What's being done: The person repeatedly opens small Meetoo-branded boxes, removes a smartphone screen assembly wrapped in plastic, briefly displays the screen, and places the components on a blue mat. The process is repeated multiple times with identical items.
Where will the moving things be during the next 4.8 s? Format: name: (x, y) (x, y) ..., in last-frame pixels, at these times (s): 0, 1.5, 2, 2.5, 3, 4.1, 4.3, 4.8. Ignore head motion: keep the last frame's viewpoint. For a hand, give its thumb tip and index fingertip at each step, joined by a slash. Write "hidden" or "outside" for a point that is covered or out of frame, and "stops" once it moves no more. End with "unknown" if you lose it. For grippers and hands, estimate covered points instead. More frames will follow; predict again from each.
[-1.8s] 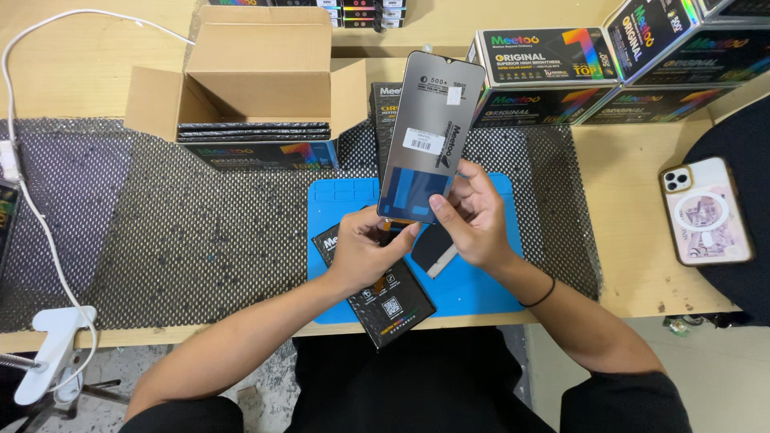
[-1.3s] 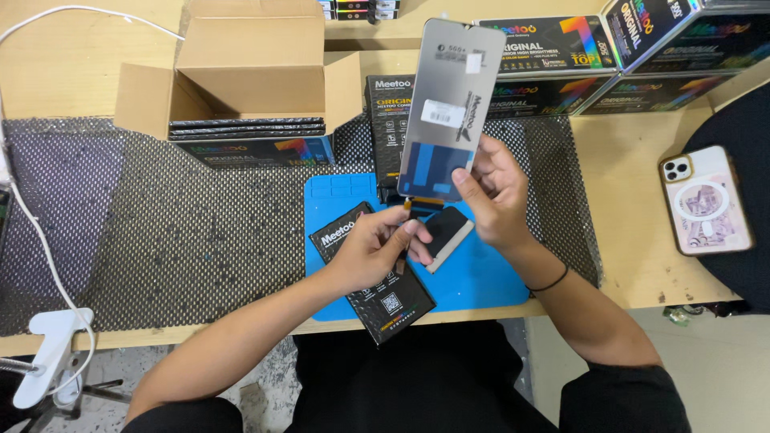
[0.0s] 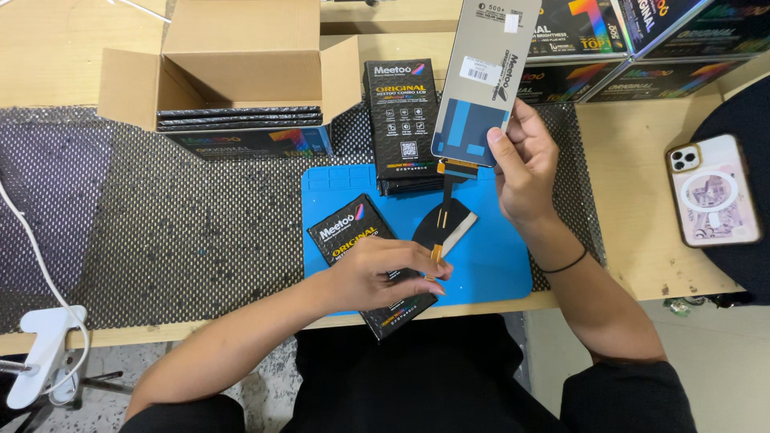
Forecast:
phone screen assembly with flex cable: (485, 75) (492, 136) (473, 194) (427, 176) (421, 178) (470, 177) (451, 209) (433, 238)
left hand: (447, 291)/(448, 279) (376, 320)/(398, 239) (403, 225)/(415, 201) (341, 177)/(365, 176) (346, 176)/(363, 173) (418, 218)/(422, 203) (419, 231)/(404, 177) (399, 229)/(414, 230)
right hand: (496, 127)/(499, 93) (488, 176)/(499, 116) (443, 207)/(467, 185) (474, 184)/(493, 168) (462, 188)/(477, 120) (448, 190)/(452, 189) (424, 207)/(443, 206) (410, 233)/(421, 224)

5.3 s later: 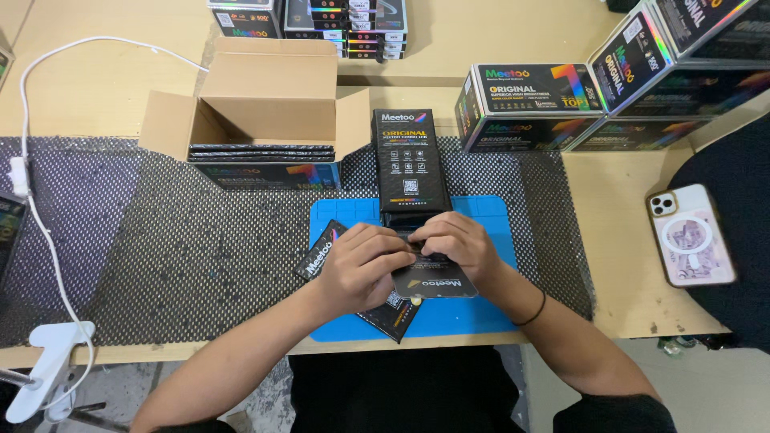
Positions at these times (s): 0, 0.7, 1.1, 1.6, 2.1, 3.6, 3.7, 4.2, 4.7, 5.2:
phone screen assembly with flex cable: (431, 271) (403, 249) (387, 216) (411, 221) (409, 221) (430, 208) (425, 209) (413, 201) (463, 224) (495, 177)
black Meetoo bubble pouch: (361, 281) (361, 281) (361, 281) (361, 281) (361, 281) (361, 281) (361, 281) (361, 281) (366, 287) (344, 280)
left hand: (395, 259)/(413, 261) (401, 250)/(395, 242) (370, 220)/(353, 210) (369, 215)/(364, 224) (362, 213)/(364, 226) (405, 245)/(404, 225) (406, 244)/(403, 220) (392, 239)/(388, 213) (385, 252)/(354, 238) (330, 257)/(335, 217)
right hand: (412, 262)/(422, 254) (402, 258)/(409, 241) (420, 235)/(428, 231) (451, 212)/(453, 212) (444, 216)/(451, 213) (463, 200)/(474, 178) (462, 194)/(480, 162) (425, 234)/(405, 224) (456, 241)/(465, 241) (513, 191)/(523, 164)

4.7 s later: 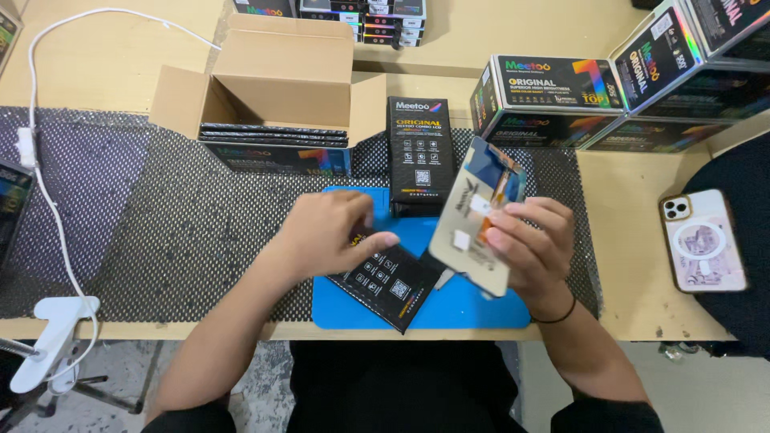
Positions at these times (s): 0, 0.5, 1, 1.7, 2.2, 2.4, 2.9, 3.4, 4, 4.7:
phone screen assembly with flex cable: (479, 216) (513, 170) (474, 175) (494, 166) (437, 214) hidden hidden hidden hidden hidden
black Meetoo bubble pouch: (377, 275) (352, 268) (338, 271) (372, 224) (372, 221) (387, 218) (268, 141) (274, 137) (275, 126) (275, 126)
black Meetoo bubble pouch: (421, 149) (421, 149) (421, 149) (421, 149) (421, 149) (421, 149) (421, 149) (422, 151) (455, 131) (426, 208)
left hand: (398, 241)/(365, 225) (338, 244)/(345, 204) (382, 259)/(336, 197) (406, 245)/(405, 175) (404, 239)/(405, 175) (379, 211)/(373, 145) (233, 130)/(248, 124) (301, 136)/(295, 116) (410, 236)/(398, 167) (417, 244)/(402, 163)
right hand: (471, 233)/(480, 234) (531, 185)/(544, 158) (495, 190)/(563, 151) (518, 186)/(584, 155) (433, 229)/(433, 196) (447, 218)/(447, 193) (478, 185)/(481, 159) (442, 186)/(456, 160) (477, 191)/(494, 159) (496, 242)/(475, 198)

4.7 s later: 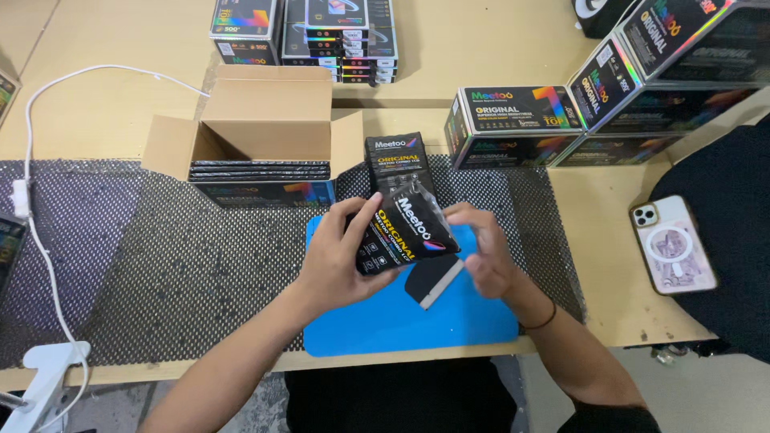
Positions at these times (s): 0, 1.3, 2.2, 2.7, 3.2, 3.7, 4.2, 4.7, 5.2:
black Meetoo bubble pouch: (403, 231) (311, 242) stops
phone screen assembly with flex cable: hidden (466, 223) (382, 213) (422, 177) (421, 175) (420, 175) (419, 175) (426, 170) (472, 142)
left hand: (399, 265)/(379, 191) (311, 287)/(335, 228) (367, 224)/(367, 193) (416, 268)/(416, 265) (403, 258)/(416, 271) (397, 254)/(415, 273) (408, 255)/(409, 254) (401, 249)/(415, 258) (417, 274)/(423, 238)
right hand: (472, 259)/(450, 219) (520, 165)/(497, 184) (401, 266)/(397, 267) (438, 240)/(428, 237) (437, 236)/(426, 232) (434, 237)/(421, 232) (423, 239)/(413, 231) (431, 233)/(420, 227) (471, 202)/(458, 197)

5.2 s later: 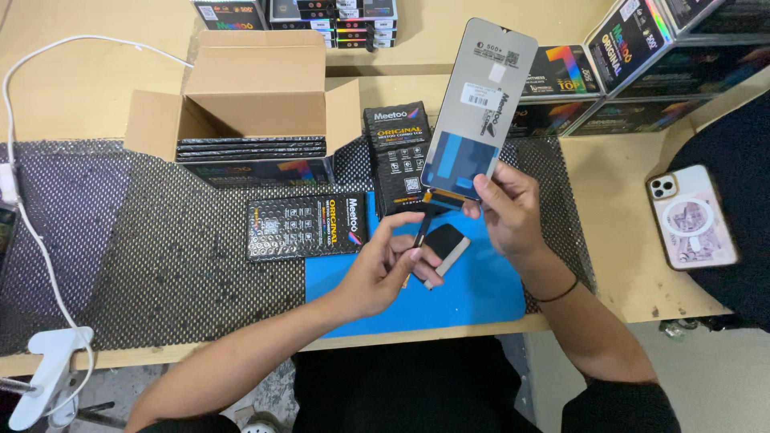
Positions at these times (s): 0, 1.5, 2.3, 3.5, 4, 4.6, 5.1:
phone screen assembly with flex cable: (479, 112) (473, 113) (383, 217) (332, 220) (373, 176) (437, 207) (373, 152)
clear printed protective film: hidden hidden hidden hidden (373, 176) (437, 207) (401, 232)
left hand: (419, 256)/(426, 218) (437, 305)/(437, 295) (408, 267)/(418, 275) (269, 238)/(281, 223) (304, 186)/(314, 193) (422, 256)/(419, 228) (385, 215)/(364, 184)
right hand: (478, 178)/(463, 173) (479, 164)/(463, 168) (424, 258)/(417, 267) (411, 235)/(430, 175) (443, 194)/(442, 192) (458, 176)/(462, 182) (442, 261)/(448, 258)

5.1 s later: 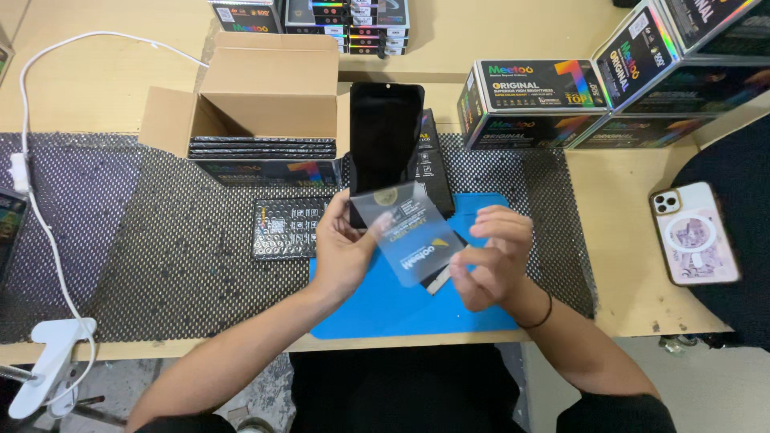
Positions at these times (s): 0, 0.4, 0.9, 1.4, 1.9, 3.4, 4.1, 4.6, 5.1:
phone screen assembly with flex cable: (385, 155) (375, 151) (391, 155) (401, 160) (401, 162) (390, 156) (389, 147) (368, 139) (370, 137)
clear printed protective film: (409, 235) (446, 225) (449, 230) (448, 229) (444, 231) (440, 226) (394, 243) (370, 280) (369, 279)
left hand: (394, 218)/(375, 186) (393, 221)/(365, 180) (392, 234)/(370, 193) (401, 234)/(382, 195) (398, 233)/(383, 197) (394, 227)/(375, 191) (391, 225)/(373, 179) (376, 232)/(362, 189) (382, 233)/(365, 181)
right hand: (450, 264)/(455, 262) (528, 227)/(521, 226) (535, 220)/(532, 220) (535, 215)/(530, 215) (529, 218)/(524, 218) (519, 218)/(517, 220) (407, 300)/(417, 295) (373, 344)/(367, 344) (364, 343)/(359, 341)

